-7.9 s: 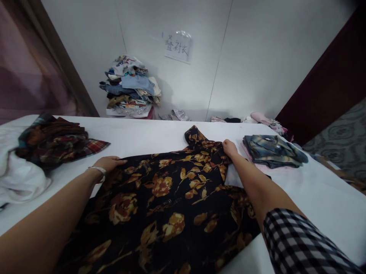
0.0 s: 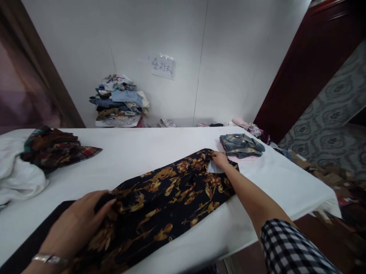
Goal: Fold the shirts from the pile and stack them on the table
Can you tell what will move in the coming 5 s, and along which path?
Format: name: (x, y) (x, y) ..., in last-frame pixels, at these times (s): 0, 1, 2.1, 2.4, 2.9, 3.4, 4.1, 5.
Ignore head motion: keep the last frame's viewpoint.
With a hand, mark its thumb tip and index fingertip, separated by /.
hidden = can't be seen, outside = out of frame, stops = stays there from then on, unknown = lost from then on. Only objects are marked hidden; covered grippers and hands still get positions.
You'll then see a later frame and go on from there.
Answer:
black and gold floral shirt: (166, 204) (162, 203) (162, 209) (163, 209) (161, 210) (158, 210) (157, 204) (156, 207)
left hand: (121, 200)/(120, 193) (182, 176)/(183, 180) (147, 185)/(146, 182) (148, 182)/(148, 182) (146, 179)/(146, 177) (143, 194)/(141, 182) (134, 193)/(138, 187) (144, 216)/(145, 198)
right hand: (212, 157)/(210, 156) (216, 157)/(215, 156) (217, 162)/(214, 164) (212, 162)/(205, 161) (215, 168)/(211, 169) (194, 171)/(194, 164) (202, 181)/(198, 172) (238, 171)/(237, 169)

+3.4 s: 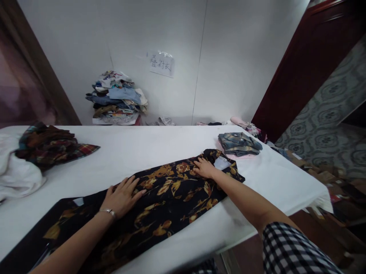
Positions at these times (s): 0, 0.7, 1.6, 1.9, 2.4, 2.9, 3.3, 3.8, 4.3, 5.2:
black and gold floral shirt: (157, 207) (156, 201) (155, 204) (157, 202) (163, 201) (178, 198) (179, 197) (184, 196) (198, 191) (188, 189)
left hand: (142, 192)/(140, 180) (133, 190)/(137, 184) (143, 212)/(144, 195) (144, 213)/(146, 196) (147, 225)/(149, 208) (74, 239)/(72, 228) (77, 249)/(57, 268) (79, 247)/(76, 251) (142, 195)/(137, 195) (139, 192)/(134, 182)
right hand: (193, 168)/(193, 162) (200, 178)/(197, 170) (236, 168)/(234, 167) (232, 165)/(230, 161) (210, 159)/(212, 155) (183, 190)/(179, 180) (183, 190)/(180, 180) (184, 190)/(180, 181) (187, 182)/(182, 177) (182, 191)/(176, 184)

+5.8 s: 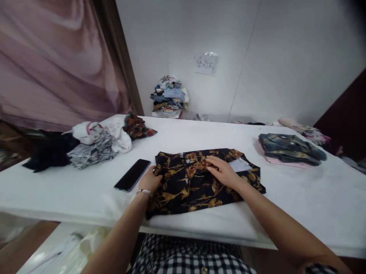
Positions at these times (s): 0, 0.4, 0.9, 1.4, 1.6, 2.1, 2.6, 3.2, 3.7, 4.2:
black and gold floral shirt: (203, 180) (205, 182) (198, 184) (199, 183) (199, 182) (204, 181) (213, 181) (218, 177) stops
left hand: (159, 176)/(157, 168) (160, 170)/(156, 168) (157, 170)/(155, 167) (158, 171)/(155, 167) (158, 171)/(155, 167) (159, 171)/(155, 170) (186, 160)/(185, 156) (202, 178)/(202, 170) (202, 159)/(202, 155) (216, 154)/(213, 145)
right hand: (207, 169)/(202, 161) (173, 156)/(172, 150) (159, 164)/(156, 157) (164, 159)/(163, 150) (168, 164)/(166, 156) (174, 184)/(173, 170) (201, 168)/(196, 161) (226, 181)/(224, 167) (251, 202)/(249, 199) (236, 189)/(234, 192)

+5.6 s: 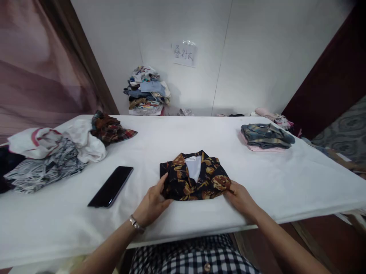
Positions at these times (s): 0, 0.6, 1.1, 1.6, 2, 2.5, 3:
left hand: (170, 199)/(166, 174) (177, 166)/(175, 168) (172, 165)/(171, 172) (173, 164)/(171, 172) (176, 160)/(174, 162) (188, 174)/(184, 164) (185, 175)/(180, 165)
right hand: (225, 193)/(217, 189) (211, 167)/(209, 163) (213, 166)/(210, 163) (213, 160)/(212, 163) (211, 158)/(208, 160) (209, 158)/(207, 151) unknown

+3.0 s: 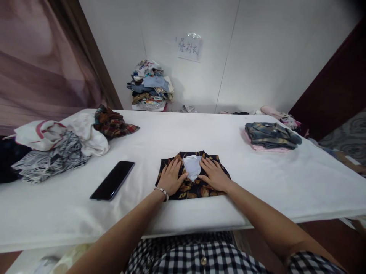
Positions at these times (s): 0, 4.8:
white shirt with pink stripes: (67, 131) (51, 136)
left hand: (186, 171)/(181, 161) (44, 147)/(33, 148)

